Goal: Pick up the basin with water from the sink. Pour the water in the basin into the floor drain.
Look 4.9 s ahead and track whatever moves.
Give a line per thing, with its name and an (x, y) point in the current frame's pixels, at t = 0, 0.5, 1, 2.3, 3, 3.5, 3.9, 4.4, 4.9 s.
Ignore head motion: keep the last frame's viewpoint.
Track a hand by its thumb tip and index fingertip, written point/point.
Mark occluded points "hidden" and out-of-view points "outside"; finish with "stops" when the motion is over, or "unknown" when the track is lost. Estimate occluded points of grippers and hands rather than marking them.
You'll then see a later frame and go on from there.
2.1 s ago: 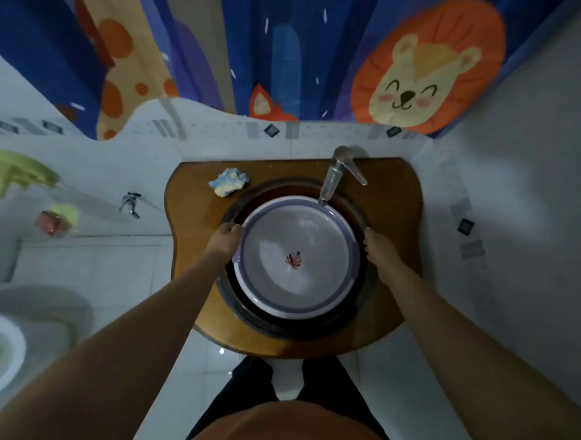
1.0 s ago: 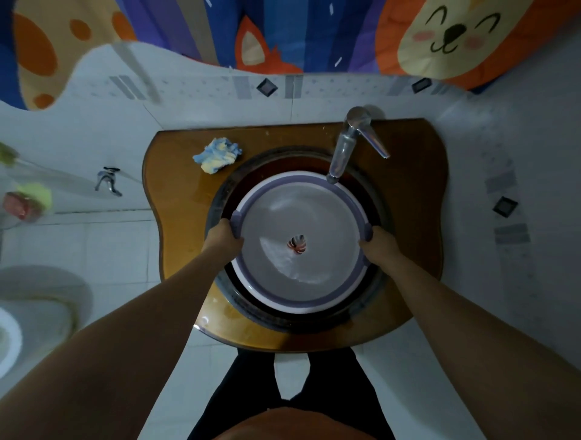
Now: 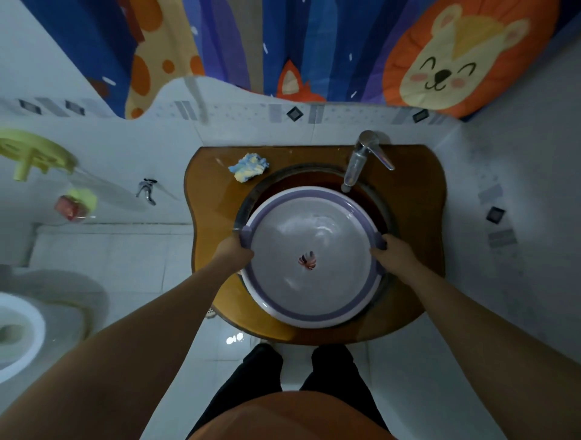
white plastic basin with purple rim: (312, 257) (307, 262) (281, 264) (64, 345) (144, 311) (173, 286) (181, 282) (185, 289) (185, 291)
left hand: (248, 254)/(248, 249) (239, 270)/(239, 264) (209, 290)/(200, 283) outside/(4, 399) (92, 335)/(110, 345) (141, 300)/(144, 309) (155, 297)/(155, 305) (161, 306)/(157, 310) (162, 308)/(157, 312)
right hand: (372, 248)/(375, 241) (367, 238)/(371, 238) (335, 219)/(339, 219) (107, 260)/(129, 275) (160, 266)/(175, 272) (184, 258)/(193, 252) (191, 255)/(200, 249) (195, 263)/(203, 257) (196, 266)/(203, 260)

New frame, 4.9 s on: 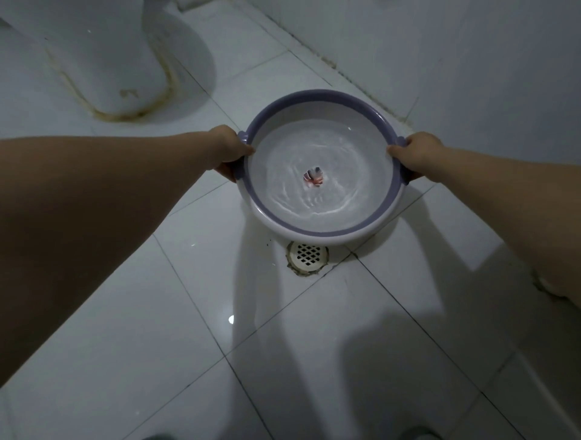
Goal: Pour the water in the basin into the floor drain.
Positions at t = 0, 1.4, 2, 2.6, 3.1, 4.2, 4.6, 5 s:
white plastic basin with purple rim: (320, 167) (319, 164) (318, 163) (318, 159) (321, 150) (327, 132) (330, 127) (332, 124)
left hand: (257, 153)/(242, 157) (255, 152)/(240, 155) (254, 150)/(240, 155) (254, 145)/(239, 149) (254, 135)/(239, 139) (249, 119)/(232, 124) (250, 116)/(233, 121) (251, 112)/(233, 116)
right hand: (385, 147)/(397, 157) (383, 147)/(394, 154) (385, 147)/(395, 153) (386, 140)/(398, 148) (393, 132)/(405, 140) (405, 115)/(416, 124) (407, 113)/(415, 121) (412, 108)/(424, 120)

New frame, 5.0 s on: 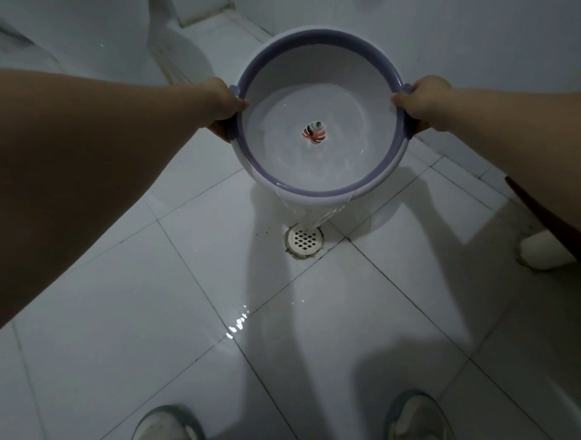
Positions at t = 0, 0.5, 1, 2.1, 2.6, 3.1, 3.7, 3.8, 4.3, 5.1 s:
white plastic basin with purple rim: (320, 115) (320, 113) (320, 110) (315, 123) stops
left hand: (248, 107)/(232, 112) (248, 105)/(231, 110) (246, 103)/(229, 108) (242, 111)/(229, 118) (242, 111)/(229, 118) (241, 113)/(230, 118) stops
right hand: (390, 98)/(403, 109) (390, 95)/(404, 106) (391, 93)/(405, 104) (384, 101)/(397, 113) (384, 103)/(394, 112) (382, 105)/(393, 114) stops

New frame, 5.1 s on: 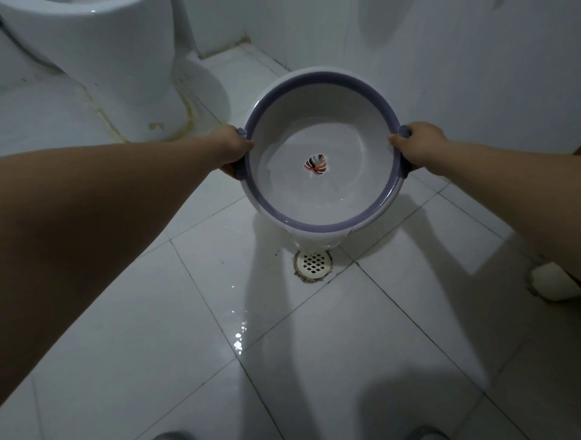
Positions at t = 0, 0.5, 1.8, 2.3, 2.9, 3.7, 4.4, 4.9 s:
white plastic basin with purple rim: (323, 153) (322, 154) (319, 162) (318, 166) (318, 170) stops
left hand: (254, 145)/(245, 148) (252, 146)/(245, 149) (252, 151)/(246, 158) (255, 157)/(248, 162) (257, 165)/(248, 169) (255, 170)/(248, 171) (255, 179)/(248, 178) (252, 183)/(247, 179)
right hand: (389, 136)/(397, 144) (389, 136)/(396, 144) (387, 144)/(394, 152) (384, 151)/(392, 153) (382, 157)/(390, 160) (378, 159)/(386, 160) (378, 166)/(388, 165) (378, 163)/(386, 162)

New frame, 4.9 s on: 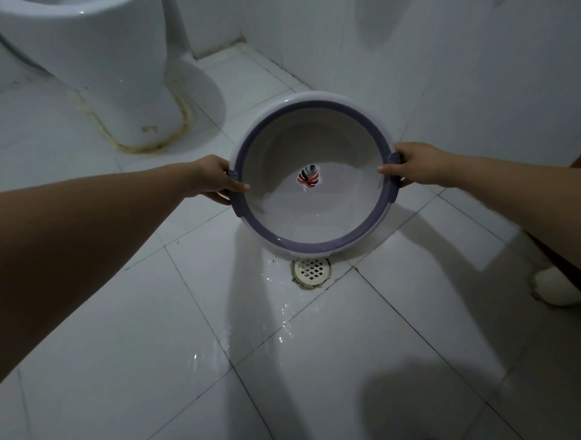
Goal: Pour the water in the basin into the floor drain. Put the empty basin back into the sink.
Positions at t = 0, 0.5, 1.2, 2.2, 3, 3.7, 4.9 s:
white plastic basin with purple rim: (312, 175) (314, 180) (313, 186) (317, 202) (316, 207) (311, 176) outside
left hand: (247, 189)/(242, 184) (246, 199)/(245, 192) (243, 211)/(240, 203) (243, 233)/(222, 227) (245, 242)/(243, 229) (250, 197)/(242, 201) outside
right hand: (377, 167)/(385, 166) (380, 174)/(386, 169) (382, 188)/(385, 182) (393, 222)/(416, 210) (392, 247)/(394, 235) (374, 182)/(382, 182) outside

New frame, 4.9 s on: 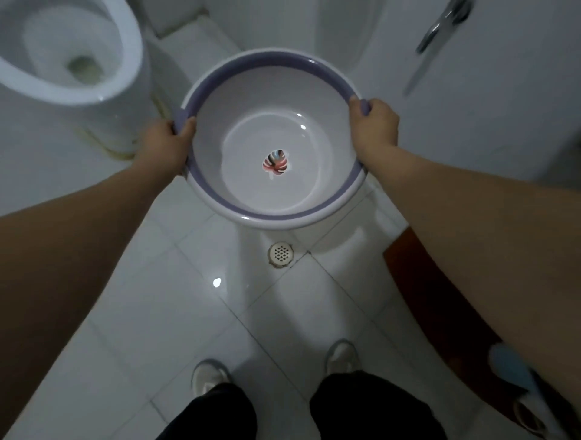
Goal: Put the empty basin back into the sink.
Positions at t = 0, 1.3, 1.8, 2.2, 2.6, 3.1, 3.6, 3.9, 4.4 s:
white plastic basin with purple rim: (274, 140) hidden hidden hidden hidden hidden hidden hidden outside

